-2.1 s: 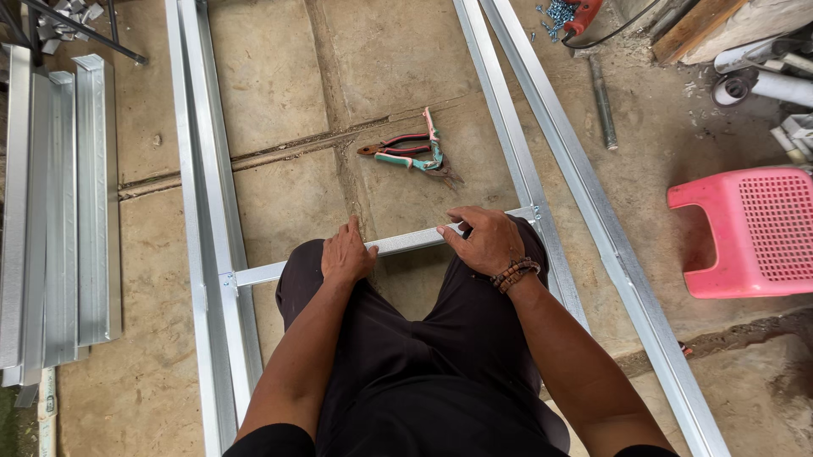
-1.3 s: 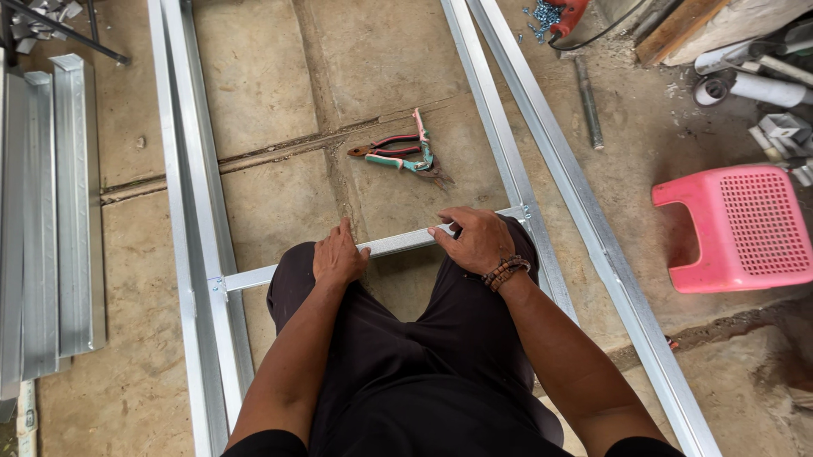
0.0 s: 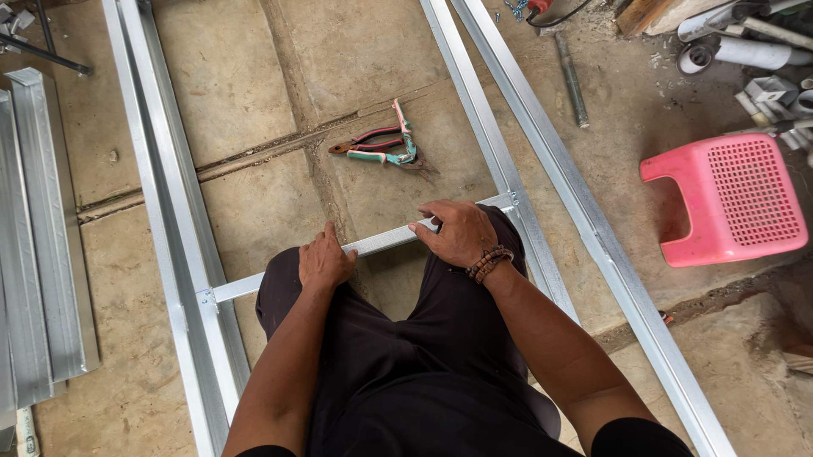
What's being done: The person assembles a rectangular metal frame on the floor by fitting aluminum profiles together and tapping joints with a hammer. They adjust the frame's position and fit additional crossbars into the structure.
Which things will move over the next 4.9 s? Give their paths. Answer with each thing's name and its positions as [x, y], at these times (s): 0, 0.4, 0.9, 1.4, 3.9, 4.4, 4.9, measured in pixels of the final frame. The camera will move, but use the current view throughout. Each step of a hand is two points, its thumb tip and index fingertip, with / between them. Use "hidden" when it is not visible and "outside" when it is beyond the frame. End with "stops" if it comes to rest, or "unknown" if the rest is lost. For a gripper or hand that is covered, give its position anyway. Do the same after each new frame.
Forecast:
left hand: [357, 253]/[329, 221] [355, 253]/[328, 221] [355, 257]/[331, 227] [355, 257]/[333, 234] [358, 257]/[337, 243] stops

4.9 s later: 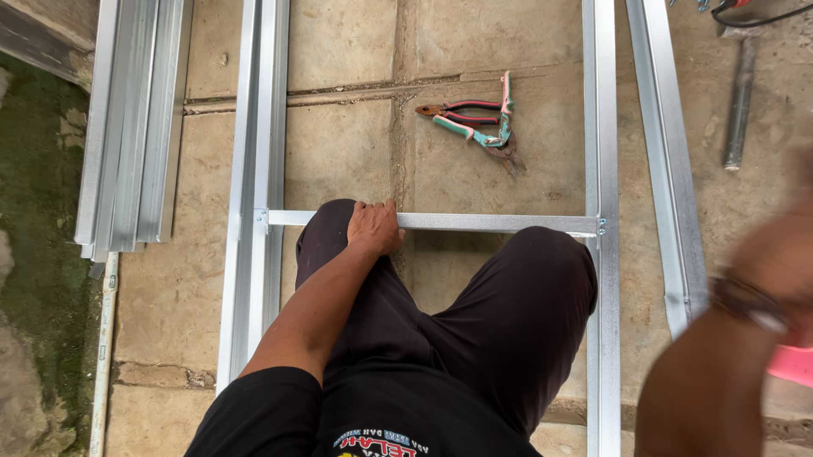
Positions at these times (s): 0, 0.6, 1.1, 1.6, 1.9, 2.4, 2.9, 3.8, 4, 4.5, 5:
long silver metal channel: [686, 286] [686, 286] [686, 286] [686, 286] [686, 286] [686, 286] [686, 286] [686, 286] [686, 286] [686, 313] [684, 314]
left hand: [404, 232]/[390, 212] [402, 235]/[388, 208] [402, 237]/[383, 211] [404, 236]/[386, 209] [404, 237]/[386, 208] [431, 231]/[406, 203] [430, 225]/[406, 204] [426, 225]/[406, 208] stops
right hand: [767, 165]/[777, 167] [497, 219]/[504, 185] [490, 220]/[498, 197] [490, 218]/[497, 195] [489, 220]/[498, 194] [482, 223]/[495, 190] [485, 228]/[505, 189] [586, 268]/[629, 239] [616, 276]/[676, 255] [657, 326]/[732, 319] [677, 332]/[709, 336]

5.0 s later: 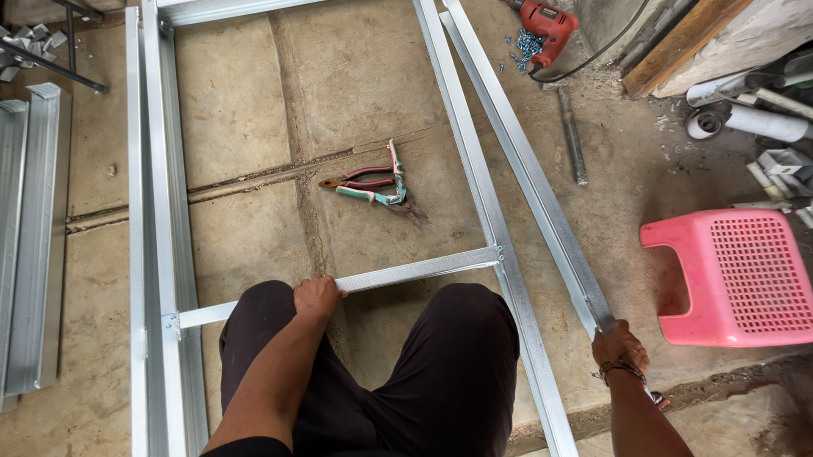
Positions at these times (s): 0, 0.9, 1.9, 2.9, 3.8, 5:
long silver metal channel: [593, 311] [567, 296] [533, 266] [470, 159] [470, 159] hidden
short silver metal channel: [37, 231] [37, 231] [37, 231] [37, 231] [37, 231] [53, 251]
left hand: [354, 291]/[330, 283] [354, 291]/[332, 283] [341, 326]/[314, 307] [168, 423]/[131, 456] [97, 115]/[101, 151] [74, 221]/[76, 225]
right hand: [592, 328]/[617, 324] [578, 326]/[586, 319] [515, 300]/[559, 285] [445, 207]/[474, 205] [358, 12]/[361, 18] [203, 21]/[205, 21]

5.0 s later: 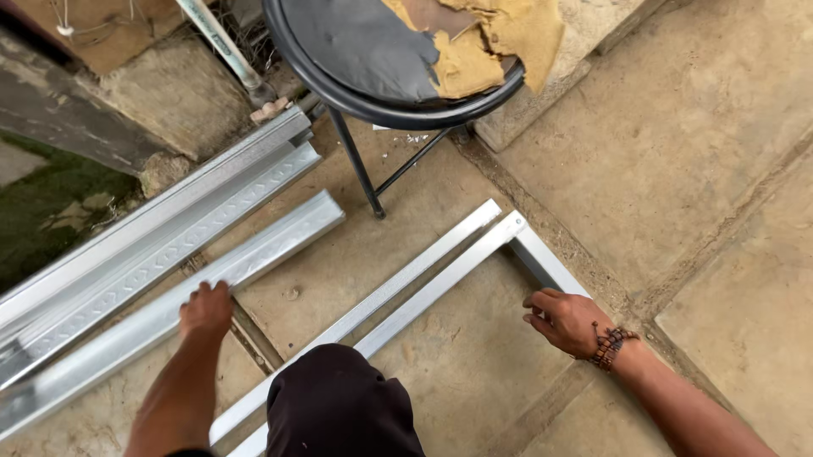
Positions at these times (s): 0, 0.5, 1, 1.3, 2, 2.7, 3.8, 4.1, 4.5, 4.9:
long silver metal channel: [333, 335] [333, 335] [333, 335] [333, 335] [333, 335] [372, 286] [368, 307] [374, 305] [380, 317] [385, 314]
short silver metal channel: [178, 307] [278, 311] [517, 325] [570, 368] [701, 371] [688, 405] [682, 402] [682, 387] [706, 356] [706, 357]
left hand: [223, 296]/[224, 287] [311, 329]/[321, 314] [556, 390]/[555, 379] [586, 446]/[584, 434] [482, 263]/[474, 242] [419, 251]/[419, 239] [435, 271]/[440, 240] [428, 262]/[445, 223] [433, 258]/[445, 229] [442, 247]/[442, 236]
right hand: [529, 318]/[532, 308] [491, 342]/[498, 325] [514, 320]/[517, 295] [543, 345]/[520, 328] [677, 378]/[662, 313] [651, 397]/[632, 335] [643, 386]/[623, 331] [654, 384]/[634, 338] [689, 360]/[662, 336] [687, 357]/[666, 337]

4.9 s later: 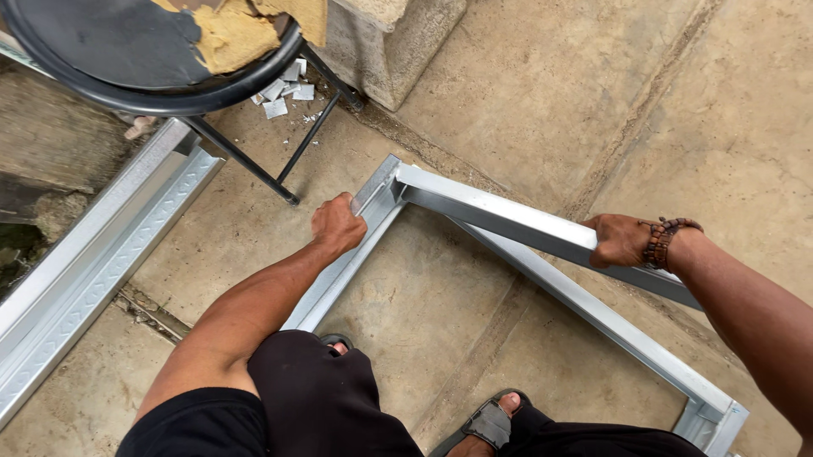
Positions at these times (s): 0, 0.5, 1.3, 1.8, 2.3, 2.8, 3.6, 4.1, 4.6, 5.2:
long silver metal channel: [315, 294] [311, 299] [319, 295] [318, 292] [318, 290] [309, 293] [292, 301] [286, 312] [293, 301] [307, 303]
short silver metal channel: [616, 258] [620, 257] [590, 300] [590, 296] [583, 271] [582, 278] [570, 281] [575, 287] [573, 316] [581, 322]
left hand: [354, 217]/[353, 206] [354, 223]/[354, 216] [362, 219]/[355, 194] [363, 220]/[363, 187] [363, 219]/[366, 191] [359, 219]/[359, 190] [346, 228]/[352, 211] [356, 235]/[351, 205] [368, 234]/[351, 198] [351, 234]/[366, 209]
right hand: [599, 262]/[586, 249] [608, 261]/[591, 239] [549, 292]/[529, 246] [503, 250]/[514, 238] [497, 222]/[498, 215] [489, 226]/[457, 191] [479, 232]/[448, 199] [475, 236]/[449, 200] [462, 252]/[460, 215] [488, 281]/[485, 243]

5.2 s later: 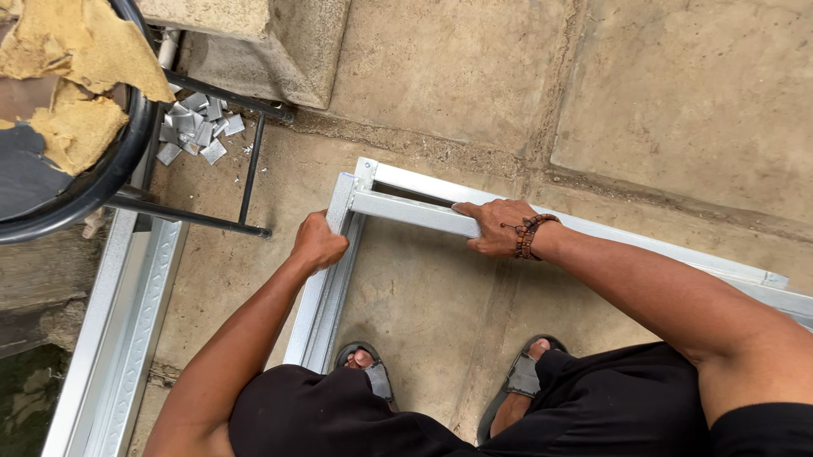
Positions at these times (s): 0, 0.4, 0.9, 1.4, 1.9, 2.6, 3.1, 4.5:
long silver metal channel: [305, 330] [301, 313] [291, 369] outside outside [318, 334] [329, 310] [329, 305]
short silver metal channel: [578, 251] [588, 243] [524, 214] [532, 208] [555, 227] [572, 231] [595, 245] [592, 246]
left hand: [328, 247]/[336, 216] [342, 215]/[342, 210] [318, 376]/[301, 340] [304, 431]/[292, 401] [312, 429]/[303, 397] [402, 200]/[353, 122] [407, 204]/[366, 148] [397, 203]/[358, 160]
right hand: [474, 244]/[460, 207] [452, 224]/[469, 195] [462, 220]/[480, 194] [474, 205]/[492, 178] [477, 216]/[494, 199] [470, 227]/[475, 190] [508, 231]/[508, 206] [517, 222]/[512, 210]

